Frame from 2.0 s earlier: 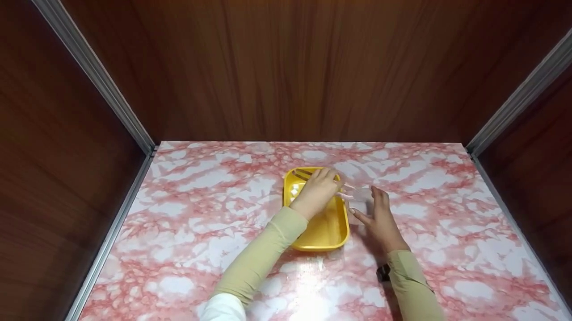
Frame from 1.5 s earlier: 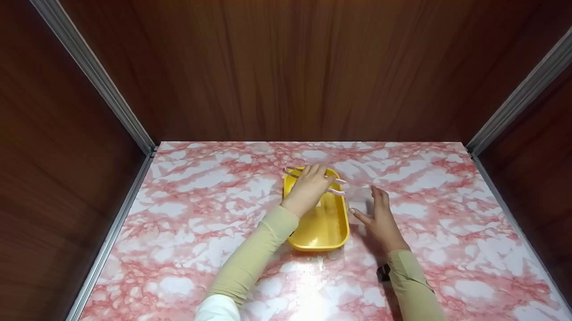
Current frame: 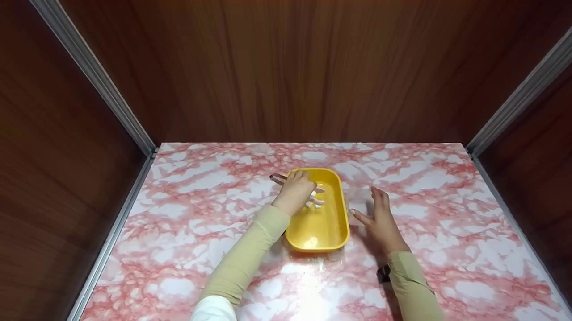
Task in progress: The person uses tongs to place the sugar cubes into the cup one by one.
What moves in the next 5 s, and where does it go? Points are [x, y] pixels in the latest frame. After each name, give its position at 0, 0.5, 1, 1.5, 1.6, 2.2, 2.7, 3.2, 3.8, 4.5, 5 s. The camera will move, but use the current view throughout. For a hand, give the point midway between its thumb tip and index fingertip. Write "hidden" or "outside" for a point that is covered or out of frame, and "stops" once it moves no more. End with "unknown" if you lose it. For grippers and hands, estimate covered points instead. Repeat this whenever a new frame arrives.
left hand: [317, 192] [319, 192] [321, 192] [322, 198] [322, 199] [322, 202] [322, 204] [322, 203] [321, 201] [315, 190] [318, 187]

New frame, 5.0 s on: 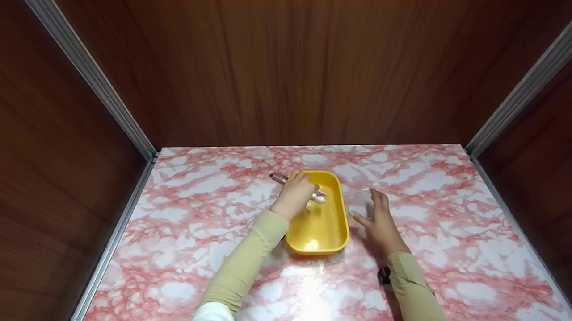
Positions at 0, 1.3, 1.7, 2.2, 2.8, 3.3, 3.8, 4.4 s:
metal tongs: [298, 185] [319, 188] [324, 187] [329, 187] [334, 189] stops
white sugar cube: [320, 197] [343, 200] [348, 199] [353, 200] [356, 202] [358, 203] stops
left hand: [317, 190] [339, 191] [344, 191] [349, 192] stops

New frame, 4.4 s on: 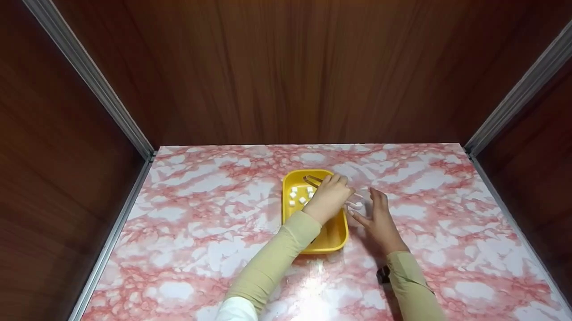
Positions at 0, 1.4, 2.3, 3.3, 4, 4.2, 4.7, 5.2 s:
metal tongs: [333, 190] [322, 180] [300, 177] [292, 179] [293, 180] stops
left hand: [352, 192] [341, 182] [319, 180] [311, 180] [313, 183] [313, 183] [313, 185] [316, 191]

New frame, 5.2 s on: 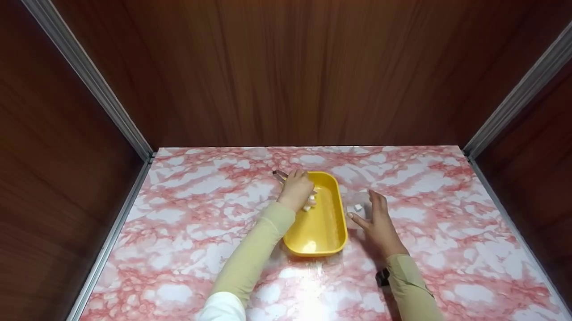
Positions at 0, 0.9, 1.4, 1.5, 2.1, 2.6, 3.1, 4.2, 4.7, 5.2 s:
metal tongs: [295, 185] [296, 188] [297, 188] [297, 188] [298, 187] [298, 186] [298, 183] [303, 179] [311, 180] [319, 182]
white sugar cube: [312, 198] [312, 202] [313, 203] [313, 203] [316, 200] [317, 199] [319, 195] [327, 189] [335, 190] [344, 192]
left hand: [316, 193] [314, 197] [314, 198] [314, 198] [317, 195] [315, 194] [315, 192] [321, 183] [328, 182] [338, 183]

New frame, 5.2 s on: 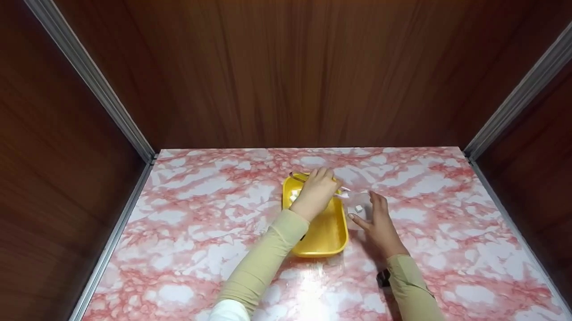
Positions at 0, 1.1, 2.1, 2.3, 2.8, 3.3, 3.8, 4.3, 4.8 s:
metal tongs: [320, 183] [329, 190] [331, 191] [331, 191] [331, 192] [327, 193] [319, 188] [305, 188] [292, 191]
white sugar cube: [345, 193] [353, 201] [357, 205] [364, 212] stops
left hand: [339, 184] [350, 193] [352, 194] [354, 194] [351, 194] [348, 192] [340, 188] [326, 190] [312, 193]

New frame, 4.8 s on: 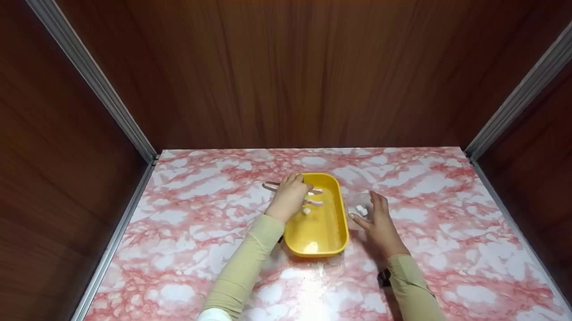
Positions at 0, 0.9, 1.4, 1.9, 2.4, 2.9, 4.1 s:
left hand: [313, 193] [304, 200] [310, 206] [309, 209] [309, 209] [307, 208] [310, 199]

